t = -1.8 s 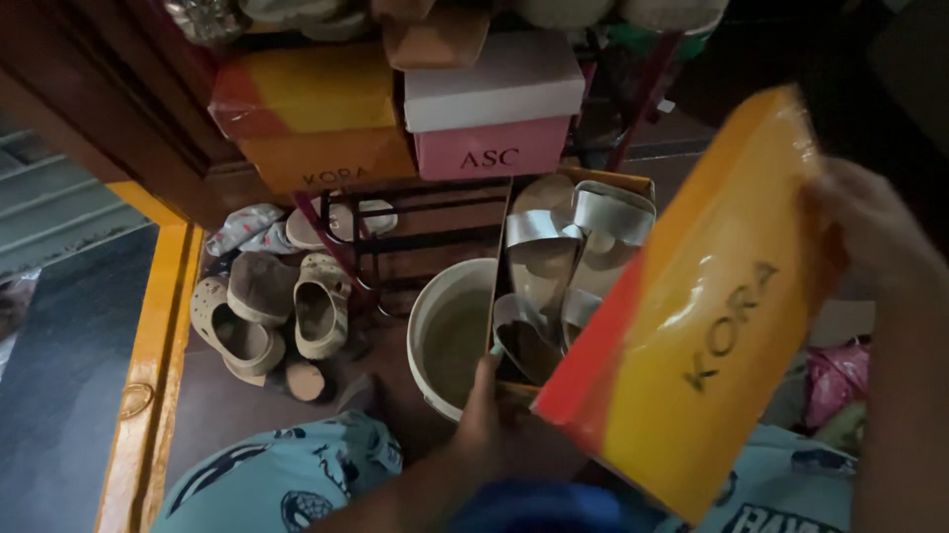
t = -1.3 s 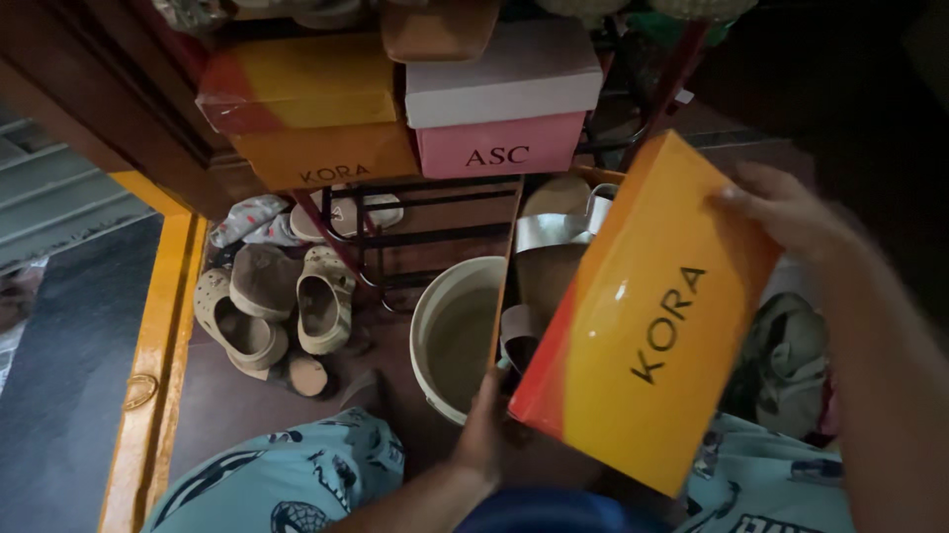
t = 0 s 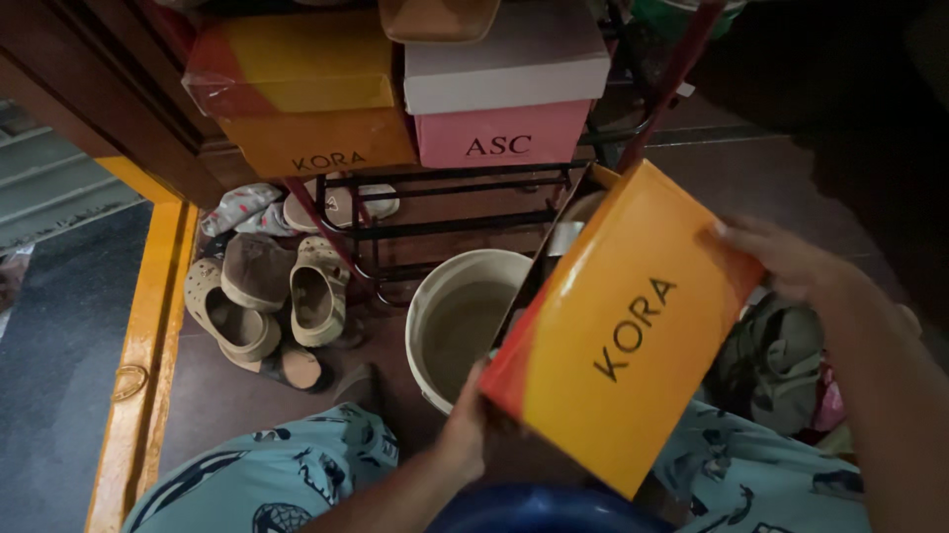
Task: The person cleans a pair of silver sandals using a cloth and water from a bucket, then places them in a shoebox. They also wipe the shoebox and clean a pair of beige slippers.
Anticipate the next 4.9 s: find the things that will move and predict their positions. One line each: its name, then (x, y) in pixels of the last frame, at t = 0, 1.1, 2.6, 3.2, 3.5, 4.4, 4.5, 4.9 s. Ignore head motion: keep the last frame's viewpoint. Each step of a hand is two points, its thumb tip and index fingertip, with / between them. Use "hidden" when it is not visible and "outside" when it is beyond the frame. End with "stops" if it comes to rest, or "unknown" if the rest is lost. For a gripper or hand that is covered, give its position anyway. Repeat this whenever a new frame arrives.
orange KORA shoebox lid: (629, 326) (567, 242) (545, 241) (554, 247) (574, 261) (581, 295) (579, 303) (566, 385)
orange shoebox base: (556, 259) (537, 336) (462, 316) (462, 318) (487, 340) hidden hidden hidden
left hand: (478, 364)/(515, 374) (449, 294)/(435, 279) (418, 251)/(468, 267) (429, 263)/(446, 265) (467, 283)/(409, 249) (461, 291)/(449, 261) (457, 296)/(447, 266) (448, 343)/(454, 331)
right hand: (718, 224)/(717, 223) (682, 167)/(682, 200) (656, 184)/(657, 198) (670, 195)/(643, 212) (685, 210)/(651, 217) (687, 281)/(660, 294) (687, 302)/(669, 300) (668, 379)/(654, 384)

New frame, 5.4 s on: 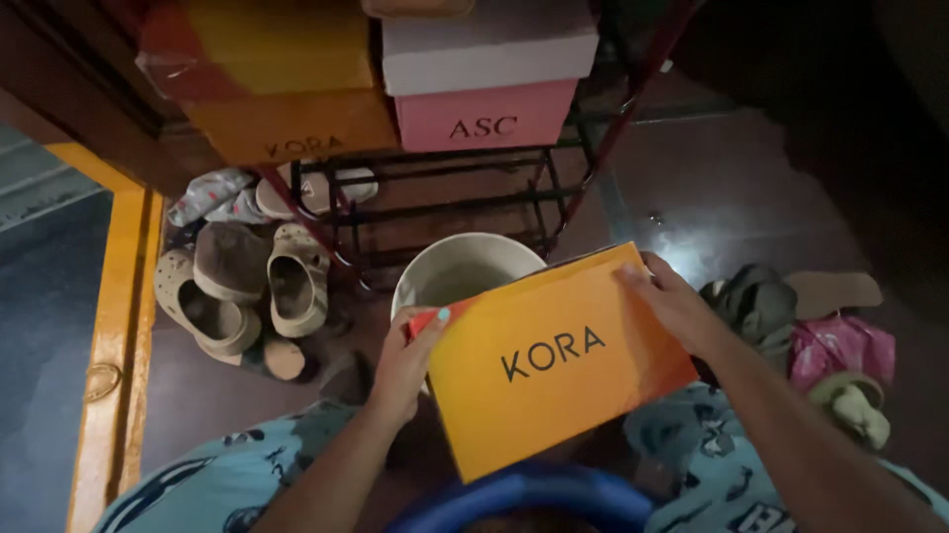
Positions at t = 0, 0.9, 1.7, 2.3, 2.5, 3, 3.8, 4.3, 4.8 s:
orange KORA shoebox lid: (555, 358) (564, 359) (560, 370) (571, 370) (568, 369) (569, 373) (566, 374) (550, 402) (552, 399)
left hand: (439, 316)/(441, 316) (465, 322)/(459, 315) (459, 317)/(459, 315) (468, 331)/(466, 326) (467, 329)/(466, 325) (468, 329)/(464, 326) (486, 336)/(475, 310) (528, 334)/(510, 304) (522, 327)/(519, 325)
right hand: (627, 270)/(628, 260) (632, 261)/(630, 244) (633, 284)/(642, 272) (624, 267)/(631, 260) (624, 260)/(628, 256) (625, 264)/(628, 262) (616, 261)/(609, 268) (591, 279)/(581, 282) (584, 281)/(582, 284)

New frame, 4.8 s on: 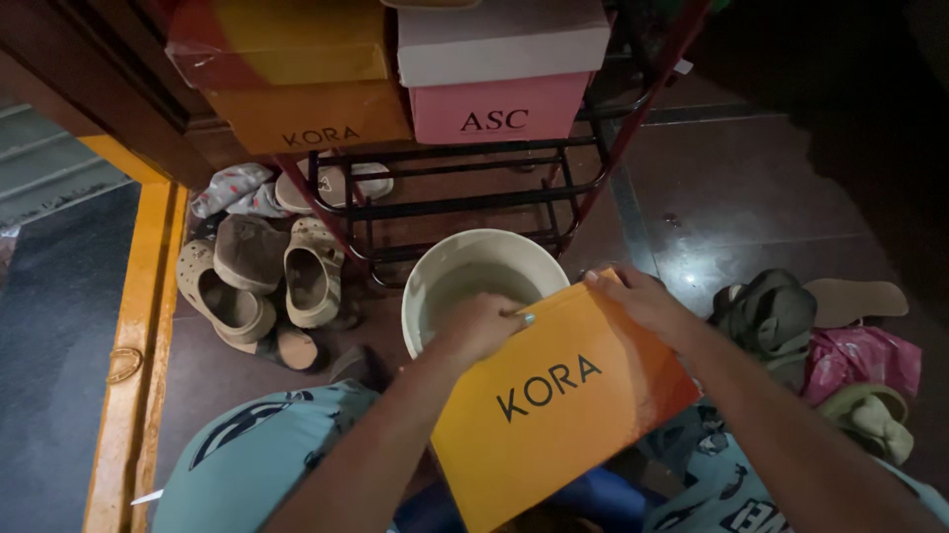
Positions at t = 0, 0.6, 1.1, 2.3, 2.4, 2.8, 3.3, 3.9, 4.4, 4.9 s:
orange KORA shoebox lid: (558, 394) (554, 394) (532, 371) (522, 366) (519, 366) (524, 359) (526, 356) (525, 357) (525, 355) (529, 348)
left hand: (528, 322)/(525, 320) (525, 319)/(505, 331) (484, 305)/(468, 321) (479, 304)/(455, 325) (478, 303)/(454, 332) (481, 301)/(457, 321) (484, 294)/(459, 314) stops
right hand: (590, 276)/(588, 280) (651, 364)/(644, 368) (626, 326)/(621, 305) (638, 323)/(633, 325) (636, 326)/(637, 321) (618, 341)/(603, 356) (517, 472)/(513, 505) (502, 510)/(495, 519) (487, 509)/(496, 471) (504, 489)/(504, 461)

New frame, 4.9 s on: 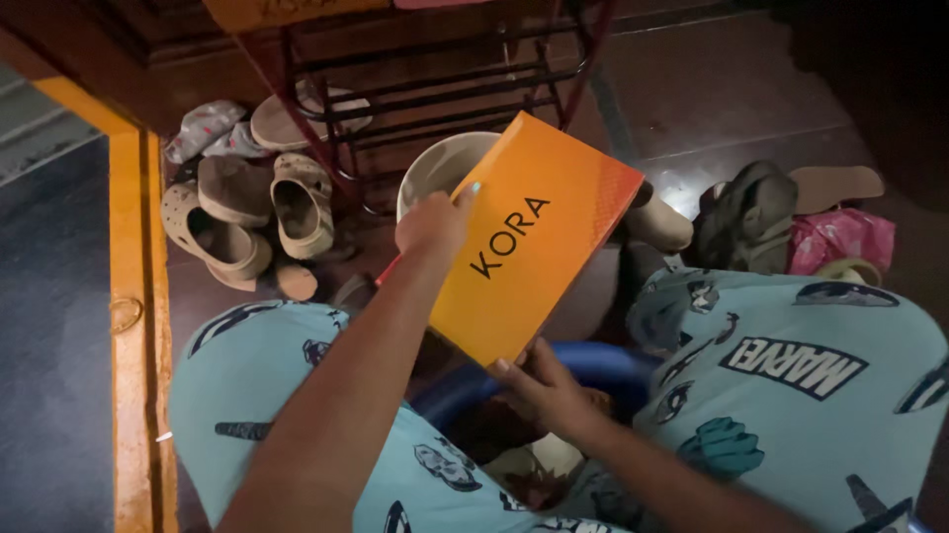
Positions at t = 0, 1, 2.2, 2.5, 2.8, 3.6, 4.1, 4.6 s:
orange KORA shoebox lid: (522, 238) (535, 221) (537, 224) (532, 218) (531, 223) (505, 171) (433, 85) (419, 71)
orange shoebox base: hidden hidden hidden hidden hidden hidden (470, 157) (473, 120)
left hand: (471, 185)/(449, 213) (486, 198)/(460, 225) (476, 194)/(464, 217) (470, 192)/(459, 216) (467, 197)/(453, 218) (448, 144)/(472, 154) (337, 59)/(374, 58) (329, 103)/(315, 103)
right hand: (505, 365)/(504, 347) (600, 140)/(612, 157) (585, 273)/(565, 286) (603, 193)/(566, 202) (601, 197)/(570, 200) (583, 119)/(549, 135) (522, 108)/(501, 142) (515, 227)/(537, 233)

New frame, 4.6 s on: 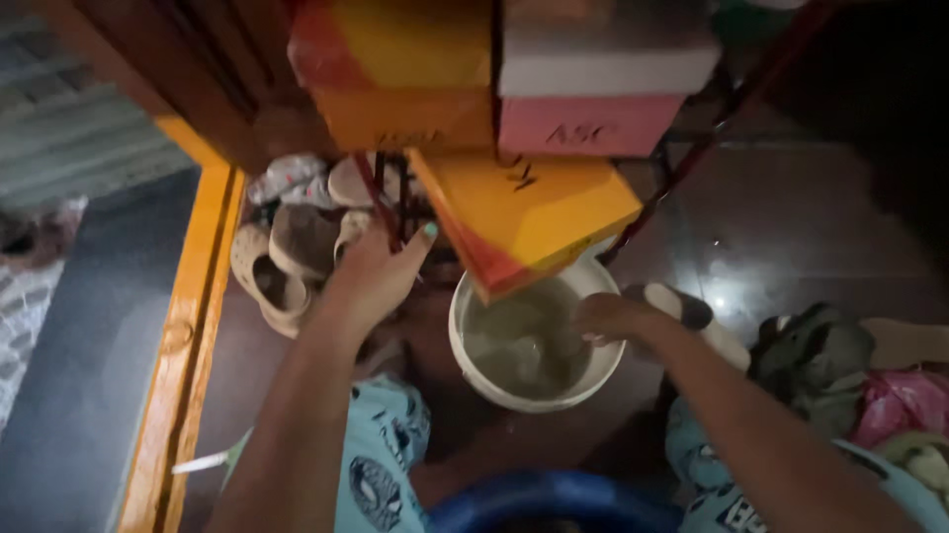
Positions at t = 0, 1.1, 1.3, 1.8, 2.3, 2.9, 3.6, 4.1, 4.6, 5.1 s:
small grey-brown cloth: (522, 363) (533, 355) (555, 347) (566, 359) (550, 378) (545, 363) (684, 264) (589, 307) (579, 315) (593, 269)
left hand: (430, 229)/(410, 213) (427, 231)/(371, 199) (441, 235)/(396, 208) (444, 238)/(404, 208) (429, 239)/(419, 223) (417, 261)/(409, 251) (592, 326)/(587, 321) (580, 312)/(570, 304) (568, 340)/(558, 313) (574, 322)/(568, 330)
right hand: (572, 330)/(593, 337) (531, 356)/(517, 358) (586, 342)/(586, 332) (593, 357)/(584, 348) (547, 383)/(551, 376) (561, 369)/(558, 360) (783, 257)/(770, 232) (606, 348)/(598, 296) (580, 327)/(584, 312) (632, 262)/(624, 251)

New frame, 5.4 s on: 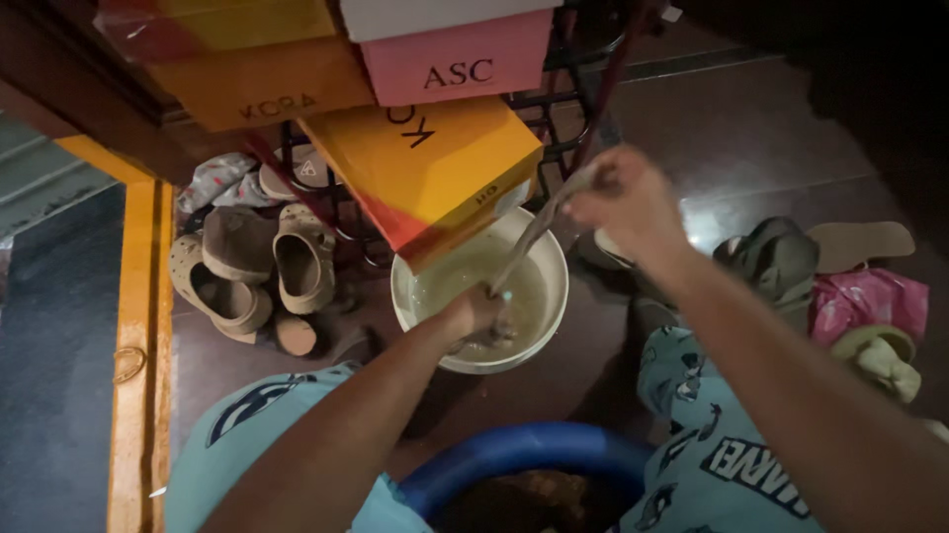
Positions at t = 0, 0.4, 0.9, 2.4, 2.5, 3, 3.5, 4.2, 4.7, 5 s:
small grey-brown cloth: (534, 237) (501, 298) (527, 281) (517, 258) (516, 258) (524, 265) (531, 271) (537, 270) (528, 280) hidden
left hand: (513, 293)/(509, 301) (497, 260)/(516, 291) (524, 276)/(524, 302) (521, 258)/(533, 253) (527, 260)/(536, 265) (518, 249)/(537, 270) (518, 244)/(538, 268) (522, 247)/(552, 263) (554, 307)/(552, 307) (550, 317)/(539, 311)
right hand: (572, 205)/(579, 188) (504, 312)/(499, 286) (534, 240)/(516, 242) (518, 267)/(505, 260) (515, 276)/(505, 263) (511, 253)/(511, 278) (525, 264)/(518, 280) (528, 270)/(516, 264) (519, 271)/(510, 267) (507, 258)/(518, 288)

